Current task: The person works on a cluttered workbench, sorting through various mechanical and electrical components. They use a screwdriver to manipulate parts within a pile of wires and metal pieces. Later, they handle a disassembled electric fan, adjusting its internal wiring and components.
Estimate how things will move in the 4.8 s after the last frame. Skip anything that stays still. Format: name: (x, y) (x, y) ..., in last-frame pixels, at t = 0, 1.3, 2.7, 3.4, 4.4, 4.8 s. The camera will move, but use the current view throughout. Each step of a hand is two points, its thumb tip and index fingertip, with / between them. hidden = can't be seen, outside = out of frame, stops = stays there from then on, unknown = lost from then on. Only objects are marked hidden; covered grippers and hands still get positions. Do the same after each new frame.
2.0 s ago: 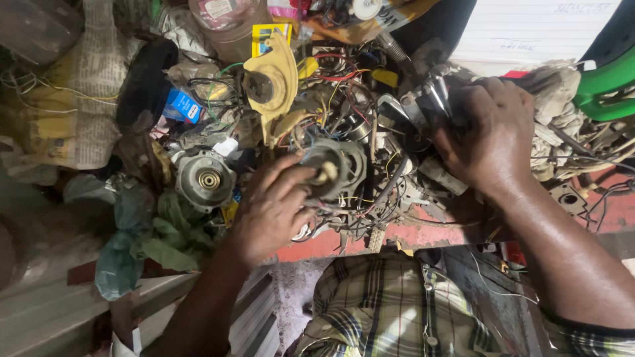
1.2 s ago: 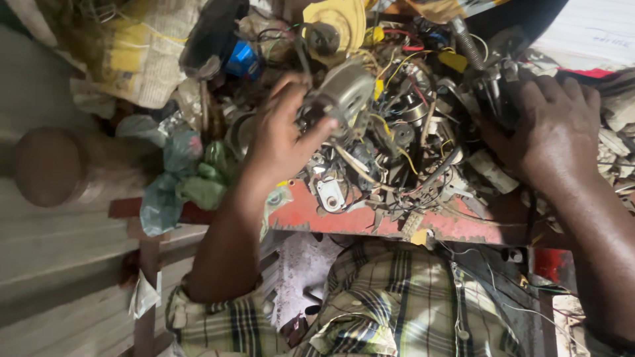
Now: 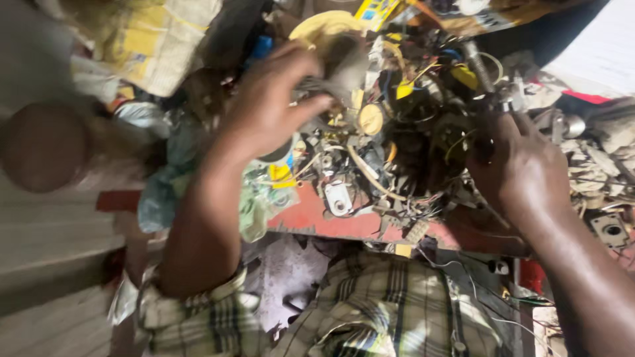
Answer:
grey metal motor housing with shaft: (339, 67) (306, 76) stops
pale yellow plastic cover: (322, 30) (302, 19) stops
round cream timer with metal bracket: (370, 120) hidden (327, 23) (355, 55) (328, 41) (325, 36)
tangled wires with metal parts: (422, 79) (422, 79) (436, 58) (478, 26) (449, 53) (449, 53)
left hand: (329, 101)/(313, 78) (400, 115)/(393, 92) (321, 69)/(325, 64) (384, 117)/(383, 107) (340, 118)/(356, 85) (335, 111)/(345, 95)
right hand: (480, 148)/(492, 126) (405, 156)/(383, 132) (452, 100)/(446, 48) (524, 28)/(515, 7) (438, 167)/(427, 163) (427, 166)/(393, 142)

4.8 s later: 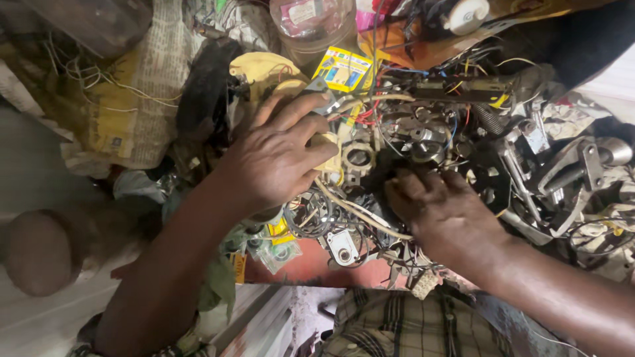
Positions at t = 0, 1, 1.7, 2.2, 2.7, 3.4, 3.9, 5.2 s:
round cream timer with metal bracket: (296, 94) (298, 87) (317, 109) (317, 109) (317, 109) (317, 109) (317, 109) (305, 86)
orange plastic knob: (403, 174) (403, 174) (403, 174) (403, 174) (403, 174) (403, 174) hidden (363, 159)
left hand: (318, 173)/(327, 154) (306, 169)/(328, 147) (378, 195)/(386, 199) (364, 195)/(371, 195) (372, 187)/(375, 188) (376, 187)/(385, 186) (438, 203)/(431, 151) (351, 125)/(358, 114)
right hand: (434, 211)/(394, 183) (418, 154)/(411, 135) (600, 272)/(607, 260) (611, 321)/(619, 309) (591, 314)/(597, 302) (580, 316)/(590, 302) (558, 308)/(569, 301) (557, 316)/(563, 304)

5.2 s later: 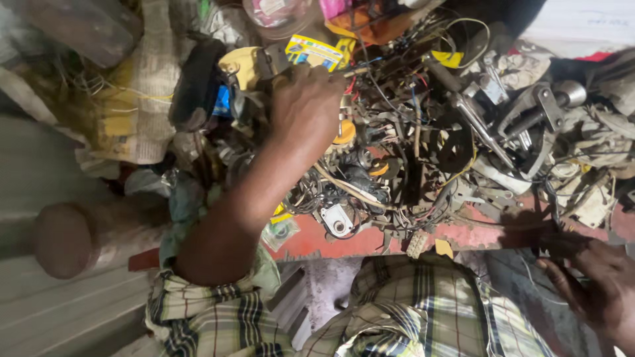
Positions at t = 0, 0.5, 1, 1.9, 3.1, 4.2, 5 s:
steel three-jaw bearing puller: (511, 119) (511, 119) (511, 119) (582, 63) (591, 53) (605, 58) (600, 60)
round perforated motor end cap: (451, 147) (451, 147) (451, 147) (477, 135) (385, 139) stops
round cream timer with metal bracket: (280, 67) (284, 66) (290, 91) stops
left hand: (327, 99)/(332, 89) (343, 96)/(348, 93) (418, 89)/(438, 89) (482, 202)/(492, 163) (367, 131)/(351, 122) (448, 124)/(445, 130) (448, 134)/(459, 136)
right hand: (548, 262)/(552, 249) (546, 263)/(555, 244) (502, 198)/(528, 153) (586, 68)/(612, 48) (627, 64)/outside (618, 59)/outside (620, 57)/outside

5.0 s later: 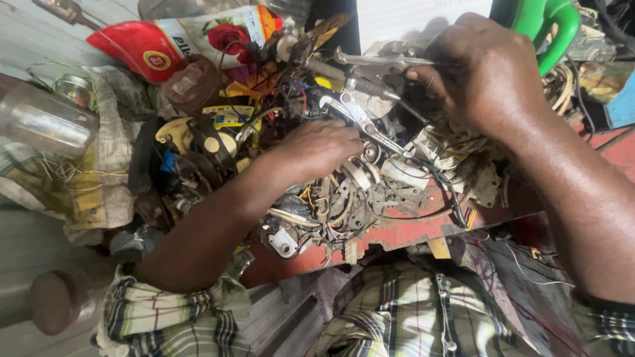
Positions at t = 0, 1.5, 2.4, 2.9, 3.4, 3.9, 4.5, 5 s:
steel three-jaw bearing puller: (407, 75) (395, 76) (396, 73) (392, 67) (397, 68) (399, 68) (396, 74) (392, 78)
short rusty metal lever: hidden (314, 183) (268, 230) (258, 226) (284, 184) (325, 234) (413, 221) hidden
left hand: (349, 149)/(362, 148) (318, 187)/(313, 181) (268, 236)/(252, 238) (253, 230)/(241, 228) (283, 195)/(275, 187) (329, 257)/(319, 249) (400, 231)/(401, 221) (346, 182)/(356, 170)
right hand: (417, 71)/(440, 62) (416, 73)/(437, 63) (419, 66)/(443, 53) (423, 66)/(440, 46) (421, 67)/(442, 48) (422, 67)/(433, 53) (426, 70)/(445, 63) (423, 77)/(441, 61)

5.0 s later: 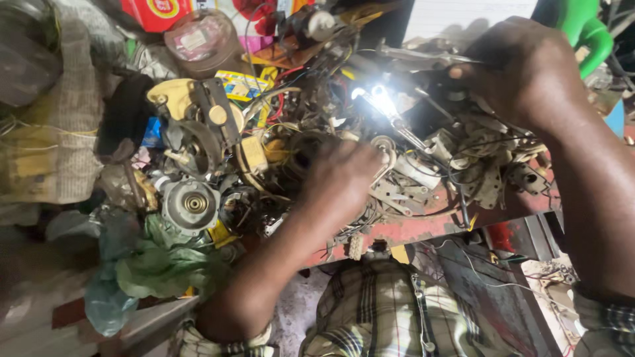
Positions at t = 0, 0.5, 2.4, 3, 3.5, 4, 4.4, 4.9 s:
steel three-jaw bearing puller: (427, 71) (435, 72) (443, 46) (437, 62) (437, 67) (441, 64) (437, 64) (436, 62)
left hand: (365, 172)/(377, 160) (357, 130)/(357, 122) (400, 112)/(415, 97) (384, 84)/(403, 69) (388, 85)/(395, 75) (385, 81)/(401, 71) (389, 83)/(399, 72) (391, 84)/(400, 74)
right hand: (459, 74)/(478, 62) (457, 74)/(476, 50) (496, 32)/(518, 14) (400, 222)/(373, 202) (399, 172)/(392, 159) (430, 173)/(421, 163) (404, 133)/(407, 130) (393, 130)/(380, 118)

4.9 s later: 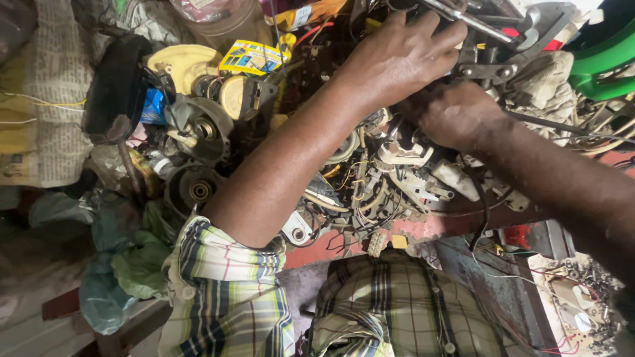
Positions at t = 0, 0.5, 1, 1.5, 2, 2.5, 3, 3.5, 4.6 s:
steel three-jaw bearing puller: (486, 42) (481, 42) (479, 26) (481, 32) (471, 31) (484, 32) (502, 55) hidden hidden
long flat metal strip: hidden hidden (476, 142) (567, 191) (583, 267) (588, 247) (578, 247) (473, 291) hidden
left hand: (429, 65)/(441, 53) (429, 79)/(452, 56) (429, 69)/(445, 54) (418, 69)/(442, 59) (416, 69)/(439, 57) (430, 85)/(450, 68) (445, 118)/(460, 95) outside (560, 287)/(570, 267)
right hand: (423, 117)/(408, 102) (456, 117)/(440, 105) (534, 123)/(543, 108) (626, 191)/outside (625, 256)/(622, 252) (630, 234)/(629, 233) (614, 230)/(608, 226) (491, 274)/(484, 275) (566, 294)/(576, 292)

